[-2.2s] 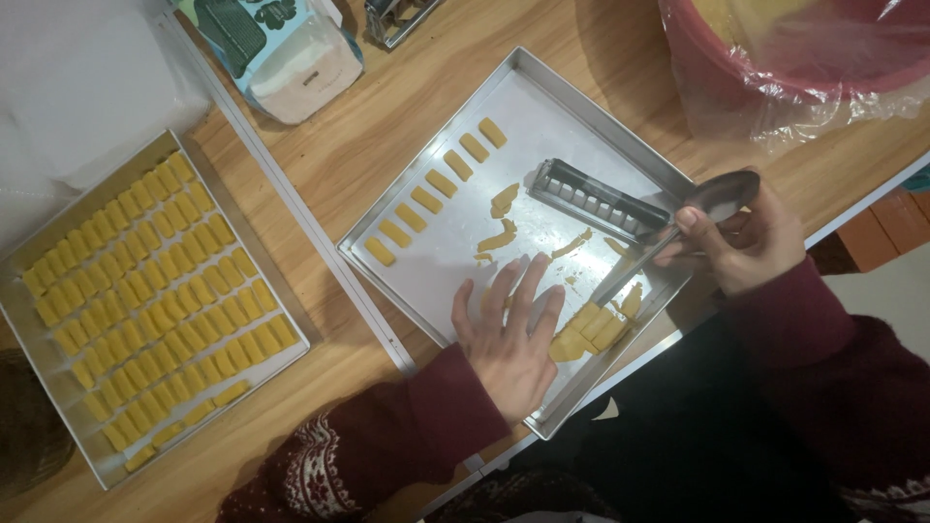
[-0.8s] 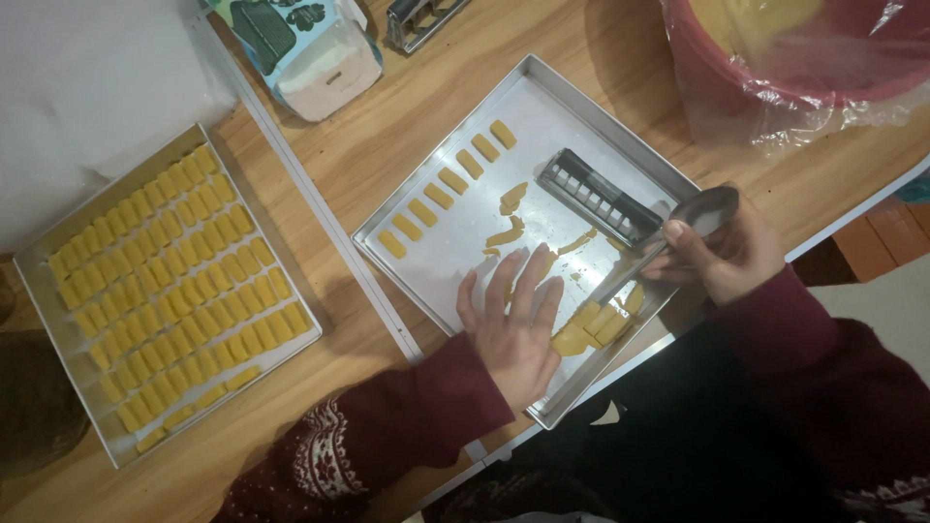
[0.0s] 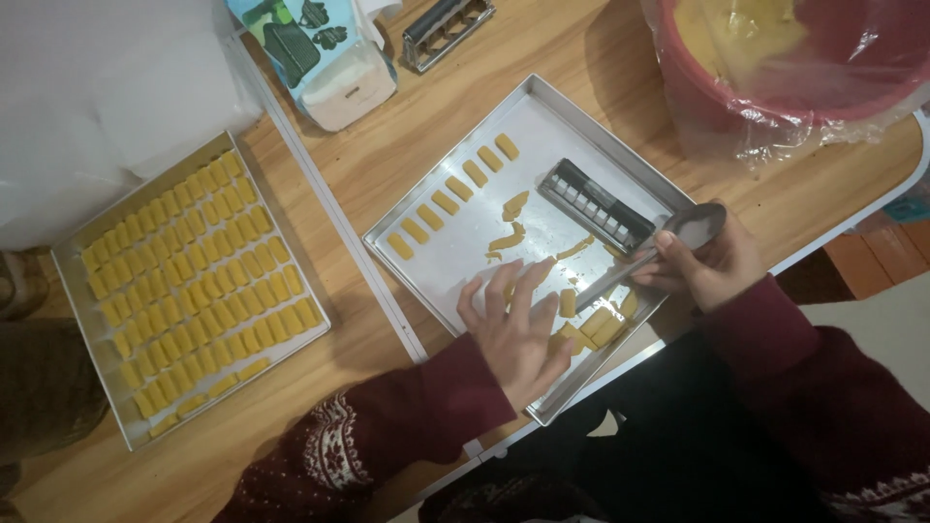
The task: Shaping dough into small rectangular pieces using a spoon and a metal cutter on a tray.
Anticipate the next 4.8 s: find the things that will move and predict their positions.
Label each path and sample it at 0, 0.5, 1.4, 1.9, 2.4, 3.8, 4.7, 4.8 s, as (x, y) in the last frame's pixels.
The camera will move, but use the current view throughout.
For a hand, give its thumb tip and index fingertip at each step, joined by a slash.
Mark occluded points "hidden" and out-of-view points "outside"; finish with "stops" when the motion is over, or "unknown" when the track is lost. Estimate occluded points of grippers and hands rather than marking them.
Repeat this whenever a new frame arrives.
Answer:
metal spoon: (650, 254) (655, 252) (692, 232) (691, 227) (673, 241) (669, 250) (678, 249) (678, 248)
rectangular yellow dough piece: (568, 302) (566, 298) (568, 284) (568, 284) (588, 290) (577, 281) (582, 276) (582, 274)
left hand: (567, 335)/(558, 306) (582, 322)/(559, 294) (567, 283)/(558, 287) (561, 290)/(553, 279) (593, 296)/(590, 294) (594, 287)/(582, 271) stops
right hand: (658, 239)/(665, 229) (659, 232)/(669, 225) (720, 206)/(718, 214) (721, 204)/(716, 211) (687, 228)/(683, 224) (684, 232)/(684, 239) (691, 233)/(691, 242) (693, 235)/(698, 240)

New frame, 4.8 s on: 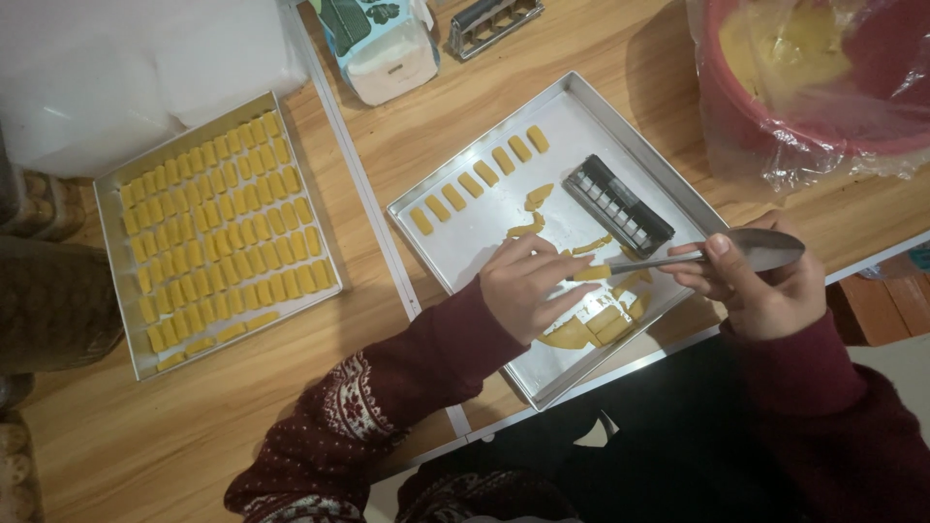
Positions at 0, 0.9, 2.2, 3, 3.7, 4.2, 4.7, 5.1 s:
metal spoon: (690, 259) (680, 259) (679, 270) (645, 295) (681, 265) (739, 248) stops
rectangular yellow dough piece: (591, 273) (586, 275) (601, 319) (600, 370) (597, 300) (596, 182) (562, 132) (560, 132)
left hand: (600, 280)/(590, 261) (602, 274)/(594, 261) (608, 347)/(634, 292) (595, 399)/(629, 357) (613, 315)/(611, 288) (604, 191)/(590, 171) (560, 141)/(569, 125) (557, 138)/(567, 125)
right hand: (707, 246)/(711, 253) (697, 242)/(704, 252) (689, 247)/(689, 245) (646, 273)/(644, 254) (701, 236)/(713, 221) (771, 222)/(805, 219) (772, 223)/(799, 214) (760, 221)/(795, 211)

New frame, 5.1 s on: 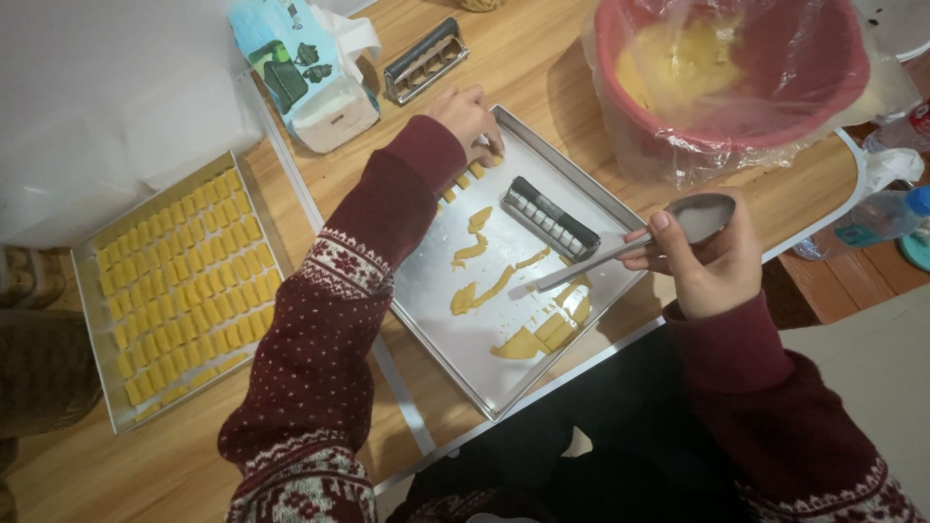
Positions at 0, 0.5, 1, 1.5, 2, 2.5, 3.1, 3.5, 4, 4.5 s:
metal spoon: (636, 244) (672, 236) (638, 242) (639, 255) (630, 266) (631, 257) (631, 257) (622, 259) (625, 262) (616, 266)
left hand: (493, 164)/(500, 151) (503, 140)/(501, 136) (512, 326)/(513, 312) (508, 318)/(506, 314) (517, 327)/(510, 318) (512, 327)/(509, 319) (512, 327)/(508, 315) stops
right hand: (653, 219)/(681, 207) (690, 201)/(691, 204) (635, 249)/(657, 218) (629, 250)/(627, 252) (622, 265)/(626, 259) (622, 246)/(627, 251) (627, 255)/(630, 251) (617, 253)/(618, 256) (618, 255)/(621, 254) (609, 263)/(610, 261)

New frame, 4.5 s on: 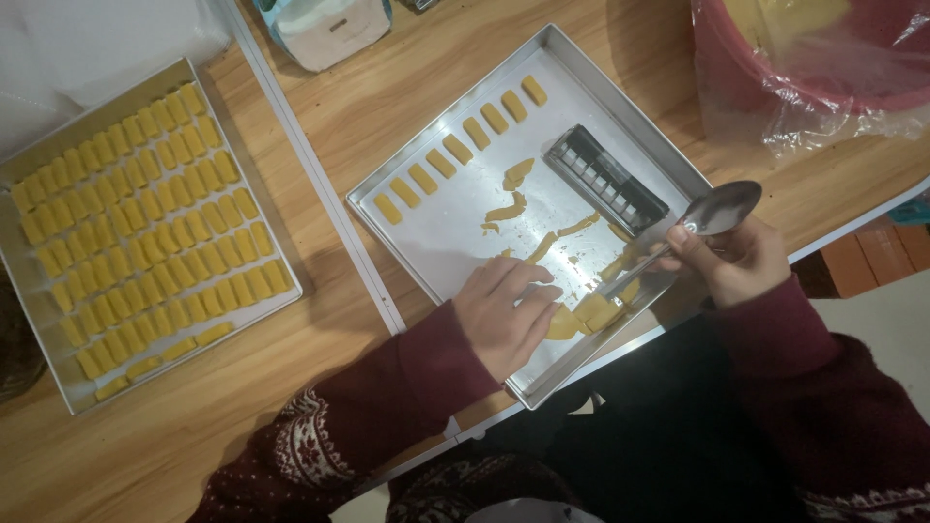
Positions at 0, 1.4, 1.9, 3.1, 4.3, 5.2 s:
metal spoon: (677, 240) (643, 254) (636, 259) (643, 254) (603, 288) (646, 250)
rectangular yellow dough piece: (590, 307) (553, 299) (546, 301) (571, 330) (567, 376) (556, 300)
left hand: (555, 300)/(553, 293) (579, 315)/(562, 285) (570, 316)/(569, 290) (578, 357)/(596, 311) (561, 437)/(608, 333) (585, 320)/(578, 287)
right hand: (670, 235)/(670, 233) (643, 251)/(639, 245) (636, 244)/(639, 240) (641, 232)/(643, 232) (602, 274)/(595, 274) (648, 230)/(647, 223)

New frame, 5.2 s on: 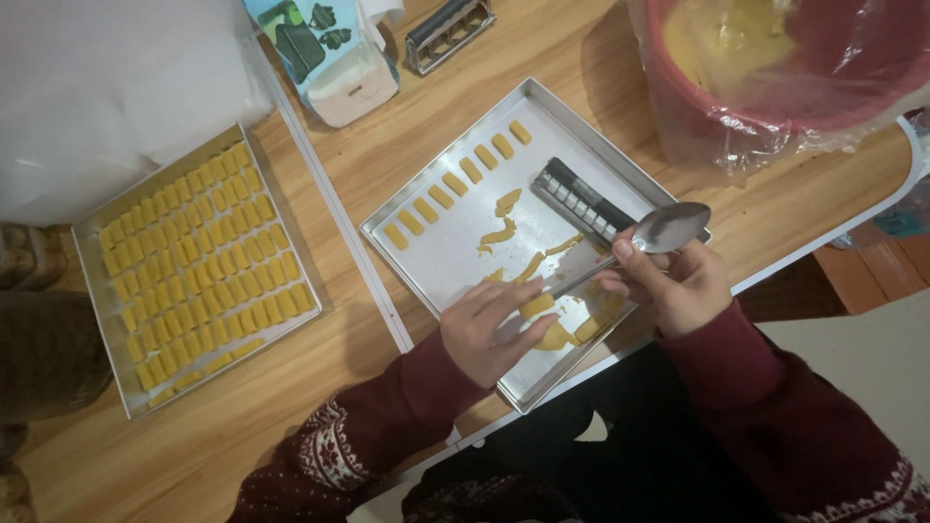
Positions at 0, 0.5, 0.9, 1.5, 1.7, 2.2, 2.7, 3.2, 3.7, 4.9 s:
metal spoon: (618, 260) (684, 232) (716, 230) (722, 223) (720, 222) (723, 221) (720, 231) (666, 272) (674, 264) (667, 267)
rectangular yellow dough piece: (538, 305) (512, 290) (515, 116) (541, 116) (540, 117) (537, 118) stops
left hand: (561, 321)/(550, 289) (532, 299)/(527, 276) (528, 133)/(526, 111) (539, 128)/(549, 112) (539, 133)/(551, 113) (553, 100)/(550, 102) (558, 258)/(559, 256) (546, 336)/(557, 317) (535, 318)/(551, 315) (553, 308)/(548, 317)
right hand: (616, 242)/(618, 237) (697, 226)/(699, 221) (722, 221)/(718, 219) (725, 213)/(719, 212) (724, 213)/(717, 210) (727, 212)/(718, 215) (721, 218)/(715, 224) (667, 257)/(669, 259) (671, 252)/(671, 255) (663, 256)/(668, 262)

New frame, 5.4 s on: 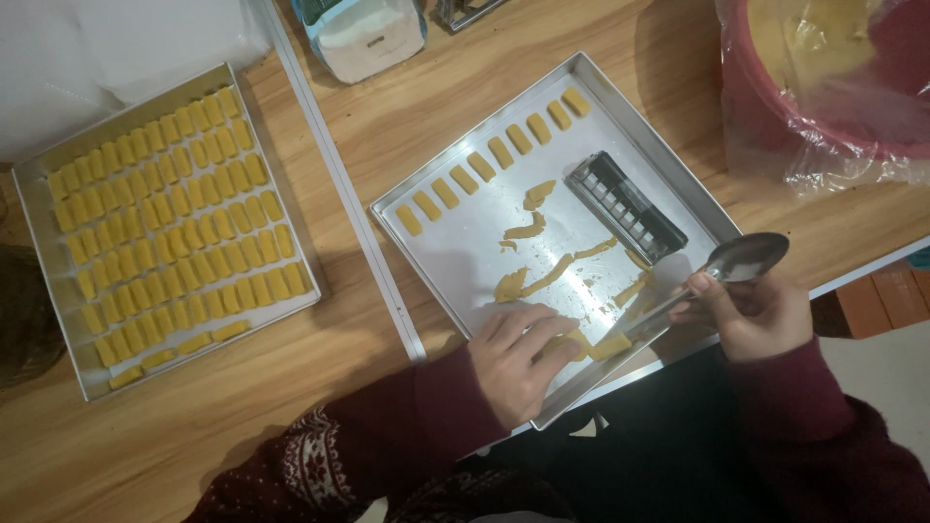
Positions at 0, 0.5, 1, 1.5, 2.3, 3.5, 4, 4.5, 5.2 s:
metal spoon: (697, 289) (696, 280) (664, 289) (658, 291) (643, 300) (653, 300) (607, 341) (608, 343) (669, 293)
rectangular yellow dough piece: (613, 346) (616, 338) (575, 334) (563, 330) (551, 338) (582, 377) (592, 441) (590, 444) (569, 345)
left hand: (588, 327)/(581, 334) (590, 365)/(587, 332) (576, 353)/(573, 326) (579, 350)/(575, 323) (573, 345)/(572, 324) (583, 410)/(603, 371) (582, 485)/(620, 431) (579, 484)/(616, 440) (571, 371)/(579, 343)
right hand: (690, 282)/(692, 282) (700, 272)/(699, 271) (667, 278)/(664, 278) (654, 272)/(660, 281) (646, 282)/(650, 280) (652, 295)/(644, 280) (602, 332)/(580, 307) (603, 330)/(581, 308) (669, 289)/(669, 274)

